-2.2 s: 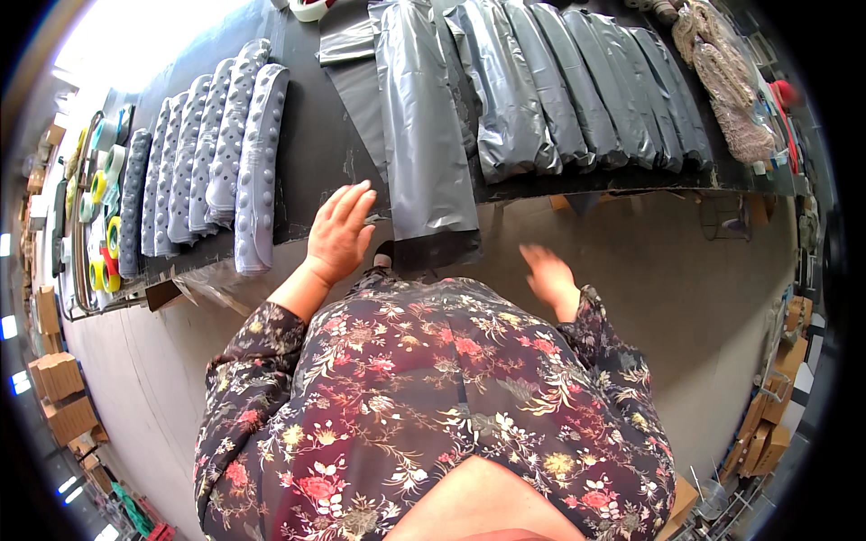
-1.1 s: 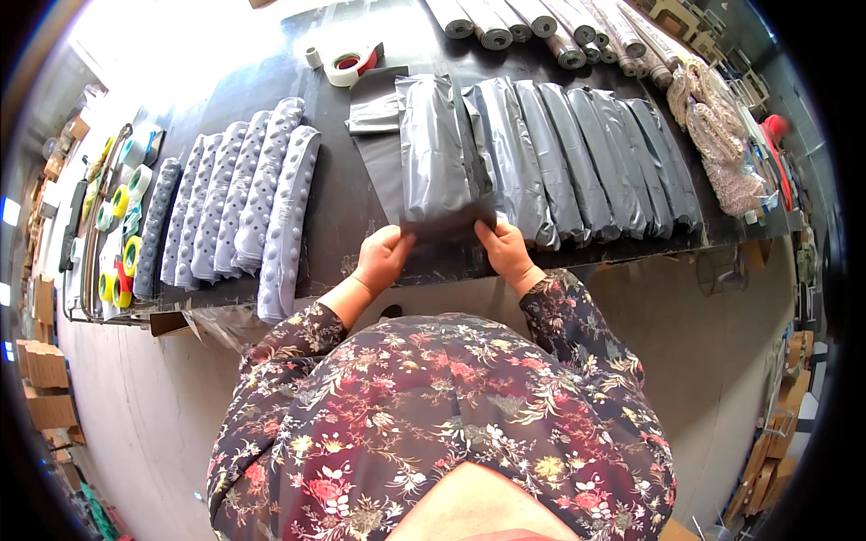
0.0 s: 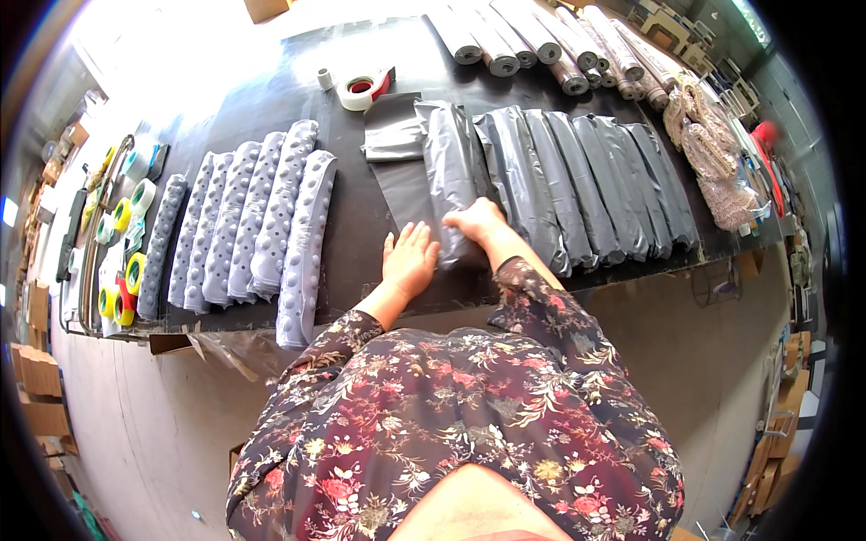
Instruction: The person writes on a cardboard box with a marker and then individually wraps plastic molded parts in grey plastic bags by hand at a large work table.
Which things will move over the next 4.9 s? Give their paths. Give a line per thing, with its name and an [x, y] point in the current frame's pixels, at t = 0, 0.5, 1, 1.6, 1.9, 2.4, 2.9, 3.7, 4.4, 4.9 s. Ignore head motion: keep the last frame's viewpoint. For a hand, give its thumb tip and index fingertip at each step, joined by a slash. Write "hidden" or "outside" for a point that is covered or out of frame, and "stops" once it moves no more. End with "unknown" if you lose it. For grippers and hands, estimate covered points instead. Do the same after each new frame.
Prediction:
filled grey plastic bag: [453, 183] [484, 185] [492, 191] stops
rolled lavender bumpy mat: [304, 248] [304, 248] [306, 233] [392, 217] [426, 189] [438, 197] [439, 199] [463, 211] [467, 297] [447, 293]
red tape dispenser with tape roll: [363, 89] [363, 89] [363, 89] [363, 89] [363, 89] [366, 84] [251, 111] stops
left hand: [434, 248]/[426, 229] [393, 278]/[393, 245] [325, 263]/[307, 217] [391, 211]/[368, 190] [378, 121]/[359, 110] [385, 103]/[372, 99] [270, 116]/[254, 118] [410, 217]/[418, 194] [405, 258]/[406, 251] [402, 229]/[402, 229]
right hand: [447, 222]/[475, 213] [458, 251]/[469, 207] [435, 278]/[440, 248] [397, 241]/[390, 215] [429, 248]/[451, 201] [439, 252]/[461, 221] [435, 255]/[462, 222] [462, 290]/[495, 234] [480, 389]/[508, 334] [469, 353]/[490, 314]

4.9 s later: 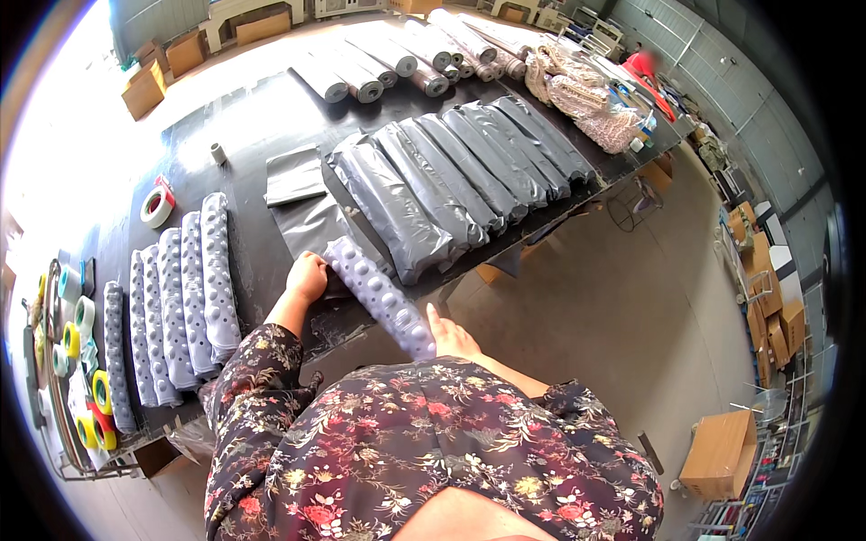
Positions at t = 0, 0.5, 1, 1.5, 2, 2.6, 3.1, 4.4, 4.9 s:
rolled lavender bumpy mat: [383, 300] [385, 303] [387, 296] [388, 296] [380, 291] [382, 294] [388, 305] [353, 303] [376, 357]
grey plastic bag: [311, 223] [300, 223] [302, 212] [304, 208] [294, 208] [292, 226] [302, 221] [312, 221] [328, 278]
left hand: [323, 267]/[324, 267] [315, 258]/[317, 260] [332, 268]/[327, 255] [337, 259]/[336, 257] [332, 242]/[307, 226] [335, 292]/[315, 257] [361, 278]/[365, 273] [321, 277]/[323, 284] [362, 370]/[363, 361]
right hand: [426, 347]/[428, 305] [434, 353]/[438, 308] [431, 339]/[417, 306] [431, 340]/[419, 307] [431, 332]/[414, 306] [426, 339]/[422, 295] [422, 349]/[421, 301] [335, 257]/[346, 249] [398, 350]/[389, 330]

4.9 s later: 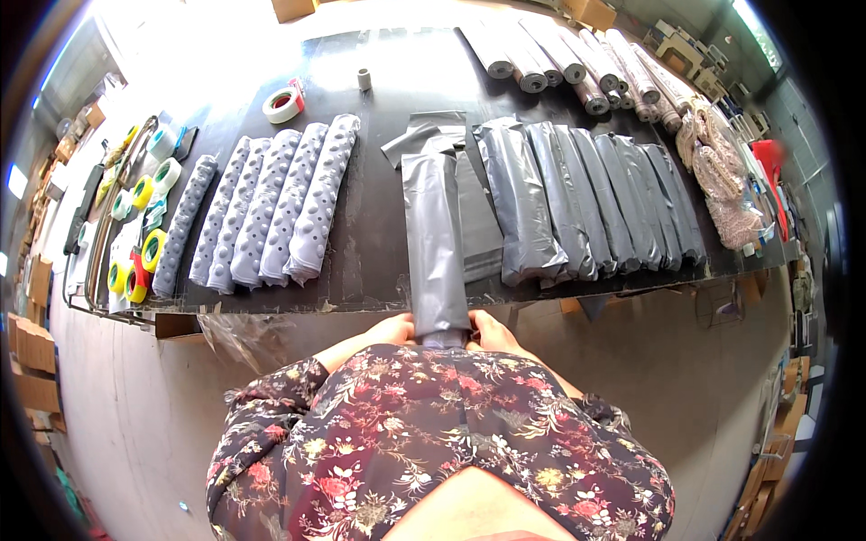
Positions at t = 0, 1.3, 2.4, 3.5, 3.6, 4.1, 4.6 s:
grey plastic bag: [434, 243] [425, 225] [426, 226] [421, 182] [417, 181] [436, 176] [485, 195]
left hand: [424, 344]/[429, 335] [409, 329]/[411, 325] [390, 311]/[400, 279] [402, 232]/[395, 244] [399, 240]/[390, 234] [431, 232]/[435, 215] [444, 237]/[439, 205]
right hand: [466, 341]/[466, 318] [457, 313]/[440, 299] [525, 375]/[523, 362] [449, 223]/[455, 233] [447, 221]/[455, 225] [442, 204]/[437, 214] [497, 235]/[522, 213]

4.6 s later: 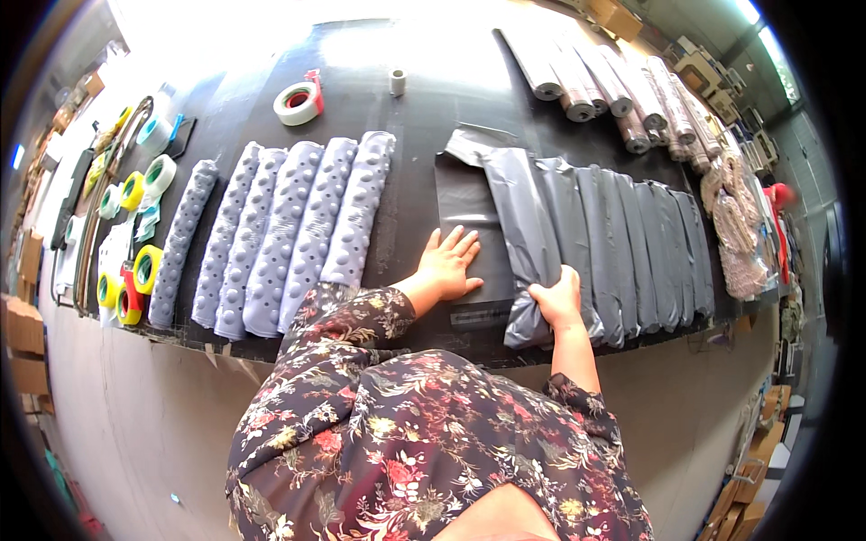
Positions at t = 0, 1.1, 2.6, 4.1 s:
rolled lavender bumpy mat: [357, 212] [373, 241] [477, 315] [457, 349]
grey plastic bag: [468, 216] [468, 216] [431, 230] [411, 206]
left hand: [478, 283]/[475, 245] [384, 278]/[374, 260] [402, 322]/[419, 300] [422, 293]/[429, 286]
right hand: [533, 288]/[560, 265] [416, 310]/[422, 273] [471, 342]/[501, 295] [474, 418]/[488, 376]

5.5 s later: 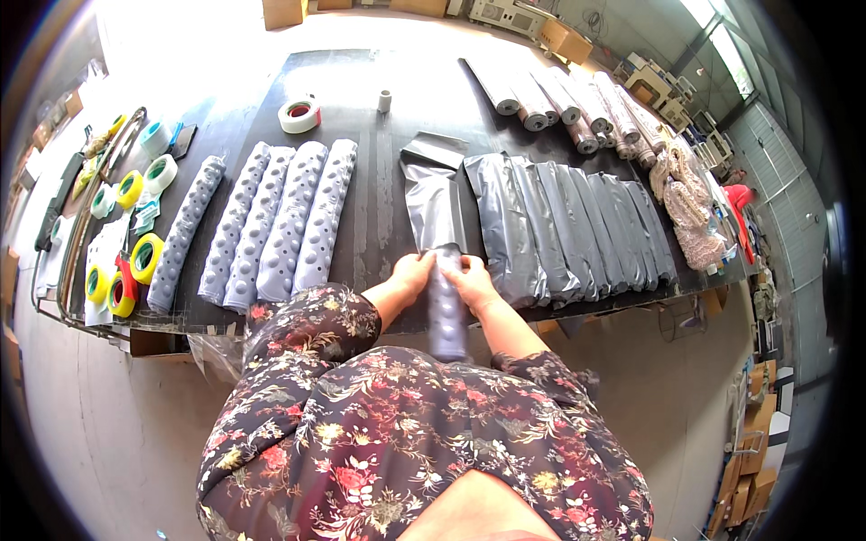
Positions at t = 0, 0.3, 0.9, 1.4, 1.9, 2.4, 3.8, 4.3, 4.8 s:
grey plastic bag: [433, 200] [439, 207] [423, 246] [423, 240] [421, 247] [422, 267] [424, 267] [427, 252] [430, 214]
left hand: [430, 253]/[431, 264] [412, 264]/[413, 269] [401, 338]/[398, 333] [392, 302]/[393, 314] [398, 294]/[401, 300] [396, 327]/[396, 331] [378, 366]/[380, 354] [391, 306]/[417, 294] [402, 284]/[400, 287]
right hand: [442, 269]/[460, 257] [457, 267]/[476, 252] [438, 341]/[430, 333] [458, 344]/[457, 329] [452, 294]/[455, 296] [459, 317]/[463, 307] [503, 413]/[502, 407] [459, 326]/[445, 305] [461, 283]/[458, 291]

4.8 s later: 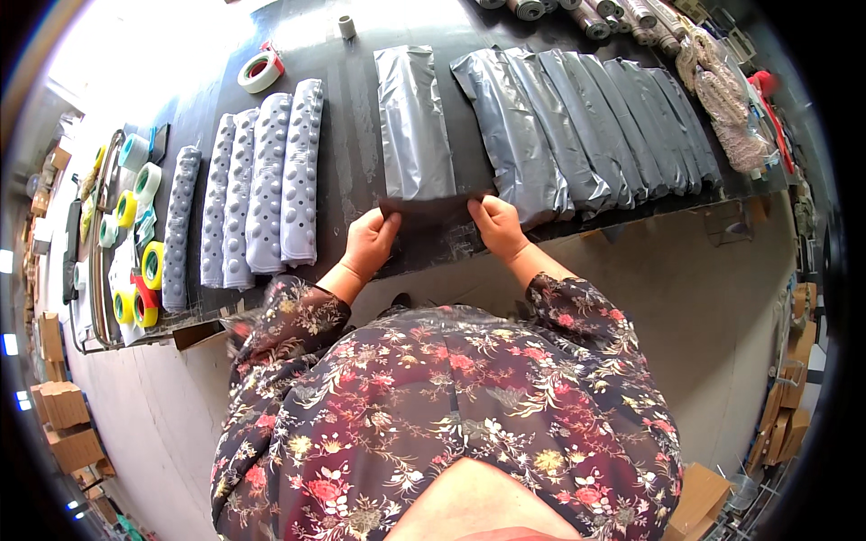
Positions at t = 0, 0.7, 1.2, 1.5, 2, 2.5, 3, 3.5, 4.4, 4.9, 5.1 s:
grey plastic bag: [417, 133] [407, 111] [444, 122] [452, 116] hidden hidden hidden hidden hidden hidden hidden
left hand: [399, 216]/[399, 220] [399, 180]/[391, 164] [451, 160]/[445, 160] [459, 148]/[445, 155] [687, 151]/[700, 125] [734, 269]/[739, 265] [705, 251]/[701, 244] [694, 236]/[689, 228] [684, 166]/[687, 163] [687, 164]/[683, 159] [692, 170]/[685, 147]
right hand: [468, 204]/[467, 213] [434, 181]/[434, 172] [461, 194]/[464, 184] [517, 273]/[515, 238] [634, 268]/[625, 261] [702, 298]/[694, 297] [711, 309]/[707, 309] [717, 285]/[712, 284] [694, 274]/[688, 276] [694, 267]/[689, 268] [695, 264]/[691, 264]

